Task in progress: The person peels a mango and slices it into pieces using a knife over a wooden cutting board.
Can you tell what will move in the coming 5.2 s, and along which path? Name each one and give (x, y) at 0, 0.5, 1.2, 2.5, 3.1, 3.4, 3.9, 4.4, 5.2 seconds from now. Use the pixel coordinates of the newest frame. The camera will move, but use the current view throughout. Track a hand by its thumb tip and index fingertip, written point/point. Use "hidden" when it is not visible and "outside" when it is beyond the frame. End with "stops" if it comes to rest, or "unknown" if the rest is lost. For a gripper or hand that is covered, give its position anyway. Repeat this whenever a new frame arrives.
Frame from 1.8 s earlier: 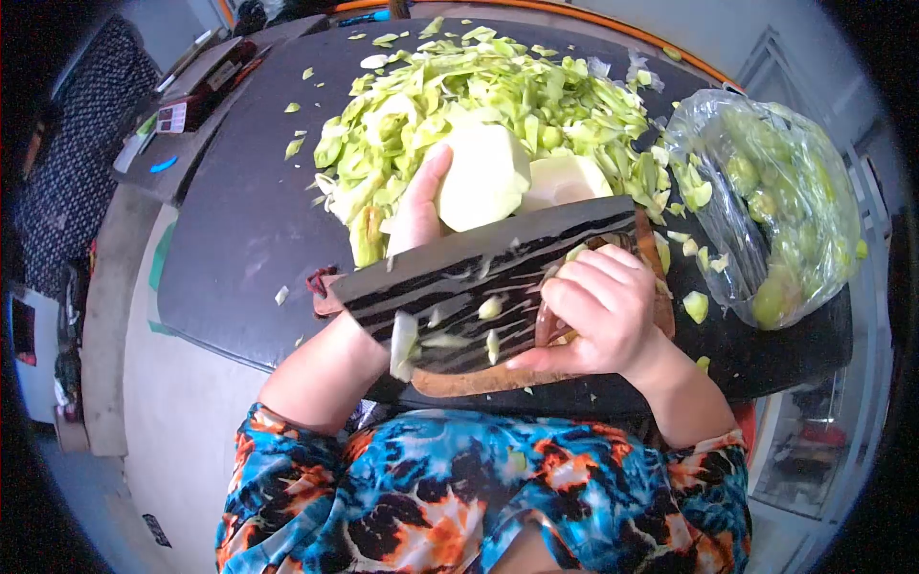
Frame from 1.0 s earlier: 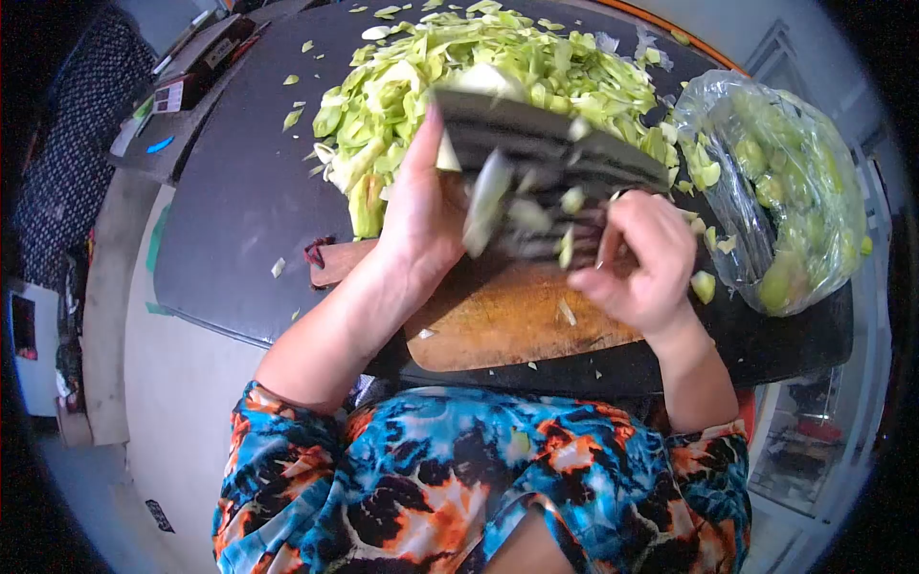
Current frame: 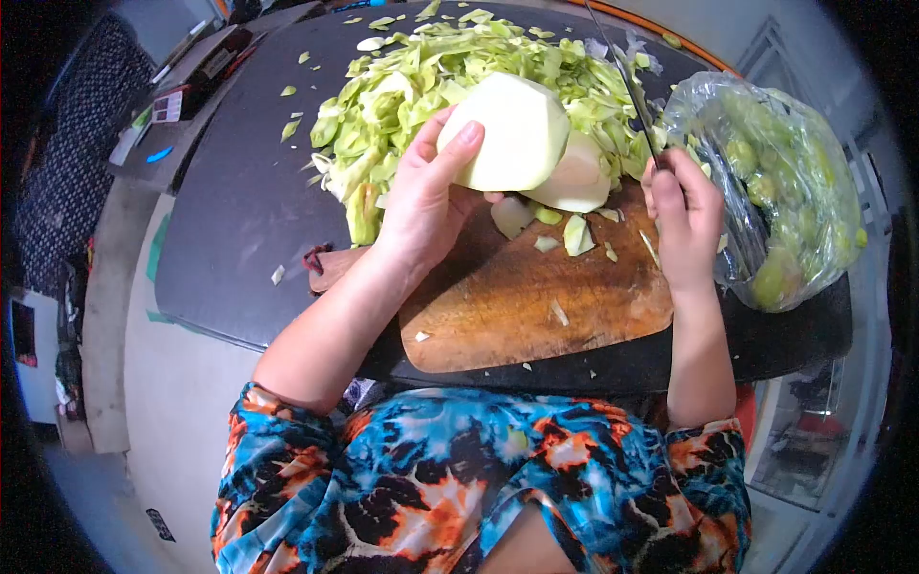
black patterned cleaver with wooden handle: (635, 100) (590, 186) (668, 225) (644, 232) (624, 232) (605, 233) (567, 240) (544, 232) (604, 88)
peeled mango half: (510, 132) (438, 143) (512, 160) (521, 181) (515, 195) (501, 189) (476, 177) (472, 171) (540, 111)
left hand: (472, 123)/(478, 108) (405, 100)/(430, 100) (530, 186)/(530, 129) (542, 198)/(541, 140) (505, 152)/(519, 139) (482, 141)/(501, 128) (439, 131)/(464, 127) (429, 130)/(458, 123) (461, 67)/(472, 58)
right hand: (646, 168)/(650, 180) (641, 216)/(634, 168) (718, 214)/(704, 163) (687, 205)/(681, 158) (649, 210)/(651, 182) (624, 211)/(626, 195) (580, 210)/(581, 209) (555, 209)/(558, 222) (615, 127)/(575, 85)

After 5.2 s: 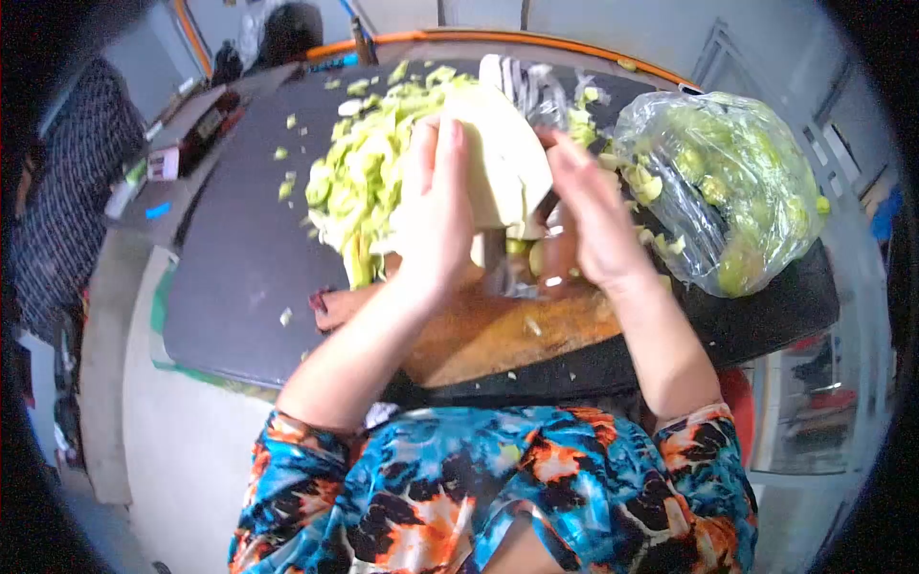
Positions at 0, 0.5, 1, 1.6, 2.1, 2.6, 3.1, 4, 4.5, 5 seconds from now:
black patterned cleaver with wooden handle: (538, 129) (597, 119) (505, 114) (567, 185) (558, 186) (551, 202) (566, 202) (565, 208) (555, 203) (567, 213)
peeled mango half: (498, 155) (563, 159) (648, 145) (658, 153) (656, 168) (645, 183) (656, 166) (654, 170) (656, 181) (660, 178)
left hand: (443, 127)/(448, 123) (547, 268)/(534, 198) (434, 152)/(462, 146) (496, 187)/(496, 168) (486, 178)/(489, 167) (493, 195)/(491, 188) (501, 193)/(511, 193) (508, 202)/(511, 194) (492, 197)/(498, 184) (509, 204)/(515, 195)
right hand: (548, 151)/(520, 133) (575, 170)/(545, 163) (686, 142)/(639, 132) (697, 146)/(652, 139) (689, 155)/(651, 142) (669, 161)/(628, 147) (687, 156)/(653, 137) (692, 155)/(658, 138) (682, 152)/(639, 132) (697, 154)/(659, 125)

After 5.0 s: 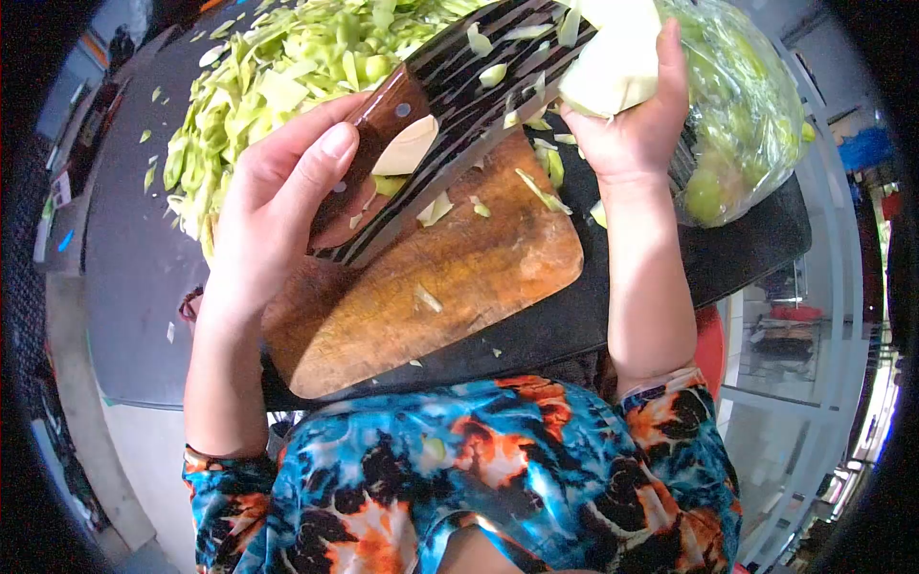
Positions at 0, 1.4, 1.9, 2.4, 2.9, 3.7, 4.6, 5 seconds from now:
black patterned cleaver with wooden handle: (457, 115) (479, 133) (450, 145) (427, 194) (417, 232) (417, 232) (417, 232) (438, 240)
peeled mango half: (615, 52) (648, 44) (614, 44) (594, 39) (421, 123) (441, 107) (249, 96) (243, 94)
left hand: (349, 124)/(376, 103) (375, 133)/(419, 127) (343, 112)/(384, 120) (352, 175)/(345, 165) (403, 217)/(415, 126) (311, 102)/(306, 83) (225, 80)/(247, 67) (208, 87)/(250, 71)
right hand: (676, 21)/outside (719, 53)/(662, 0) (680, 49)/(613, 11) (637, 26)/(583, 10) (457, 107)/(396, 103) (480, 87)/(401, 92) (350, 170)/(382, 154) (303, 270)/(366, 257)

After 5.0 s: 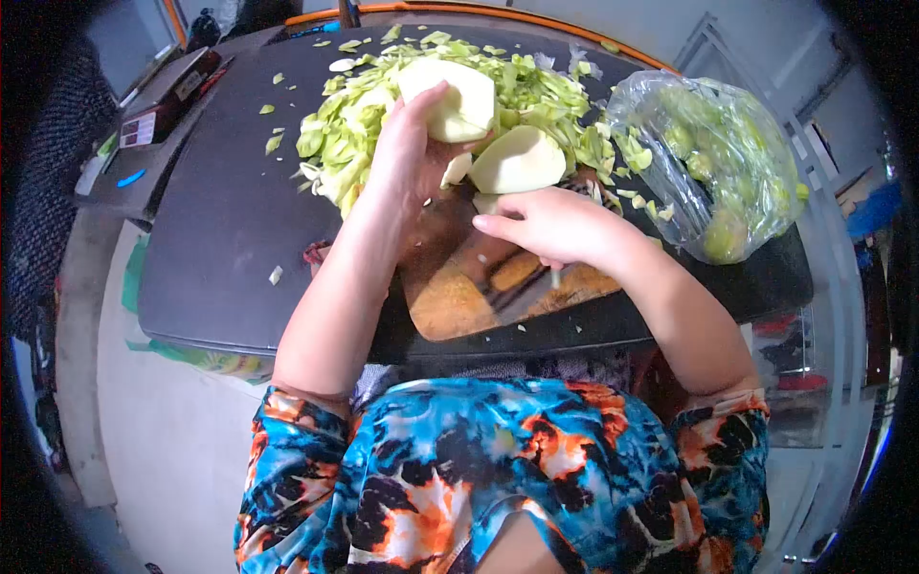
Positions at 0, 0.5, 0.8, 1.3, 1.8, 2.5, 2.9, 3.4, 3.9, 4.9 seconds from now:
black patterned cleaver with wooden handle: (553, 237) (650, 187) (604, 186) (602, 194) (613, 193) (612, 240) (625, 254) (621, 266) (632, 259) (629, 264)
peeled mango half: (452, 100) (485, 104) (475, 114) (505, 135) (515, 140) (542, 195) (562, 201) stops
left hand: (441, 84)/(451, 87) (488, 119)/(479, 96) (474, 108)/(474, 104) (491, 107)/(502, 101) (511, 118)/(513, 103) (552, 187)/(552, 168) (565, 201)/(571, 171) (567, 204)/(573, 171) (568, 204)/(573, 176) (562, 202)/(567, 172)
right hand: (481, 226)/(508, 237) (683, 225)/(688, 203) (636, 249)/(640, 197) (653, 246)/(640, 209) (672, 199)/(650, 184) (655, 253)/(642, 234) (671, 278)/(660, 248) (665, 281)/(654, 256) (676, 280)/(665, 253) (671, 252)/(651, 264)

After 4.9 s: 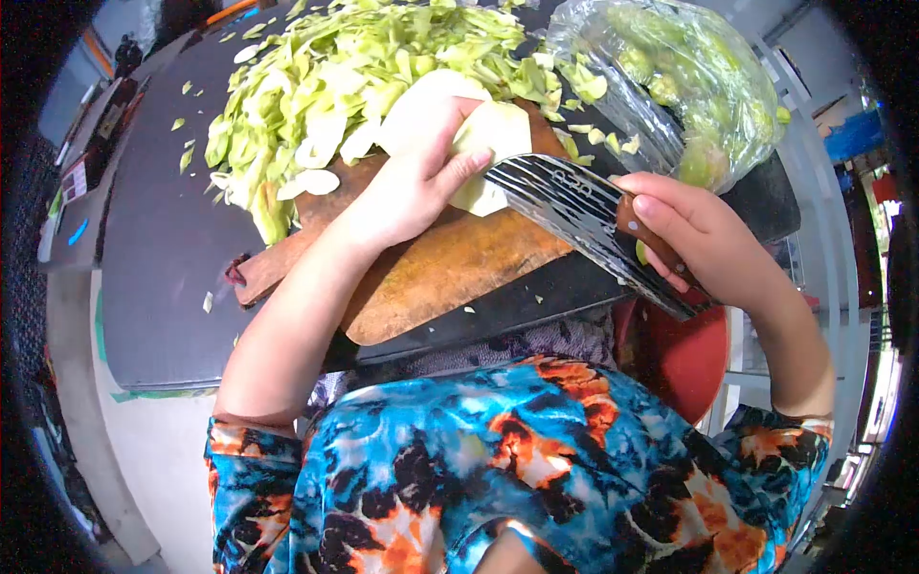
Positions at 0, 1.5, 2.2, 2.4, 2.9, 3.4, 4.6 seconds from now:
black patterned cleaver with wooden handle: (589, 218) (575, 230) (568, 215) (556, 220) (544, 225) (550, 88) (405, 187)
peeled mango half: (491, 152) (482, 167) (473, 163) (477, 168) (474, 166) (374, 84) (418, 97)
left hand: (487, 154)/(489, 116) (481, 180)/(503, 137) (478, 169)/(492, 126) (482, 176)/(496, 132) (480, 173)/(489, 127) (340, 65)/(336, 35) (407, 78)/(392, 43)
right hand: (641, 205)/(615, 221) (641, 244)/(614, 218) (626, 222)/(600, 198) (604, 221)/(579, 209) (616, 279)/(598, 239) (610, 138)/(600, 100) (453, 128)/(437, 118)

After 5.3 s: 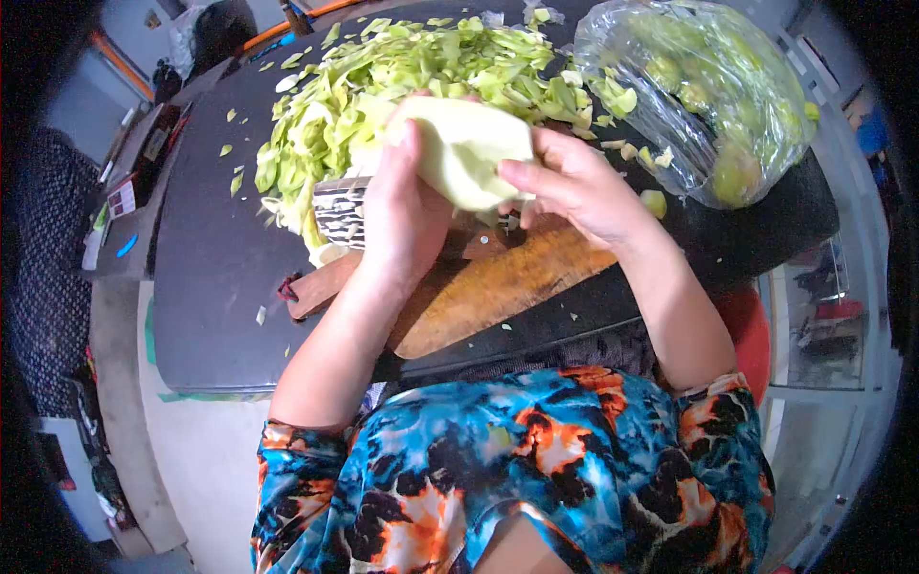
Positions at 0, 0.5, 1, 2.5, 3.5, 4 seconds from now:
black patterned cleaver with wooden handle: (445, 230) (445, 230) (445, 230) (691, 37) (533, 190) (530, 251)
peeled mango half: (467, 151) (766, 316) hidden hidden hidden hidden
peeled mango half: (466, 131) (466, 131) (466, 131) (460, 111) (418, 166) (450, 171)
left hand: (408, 120)/(441, 97) (480, 140)/(478, 172) (396, 112)/(406, 145) (436, 120)/(404, 73) (402, 222)/(425, 152) (430, 223)/(428, 164)
right hand: (499, 163)/(485, 156) (769, 325)/(767, 318) (795, 273)/(789, 260) (704, 126)/(709, 121) (529, 286)/(598, 234) (541, 347)/(605, 266)

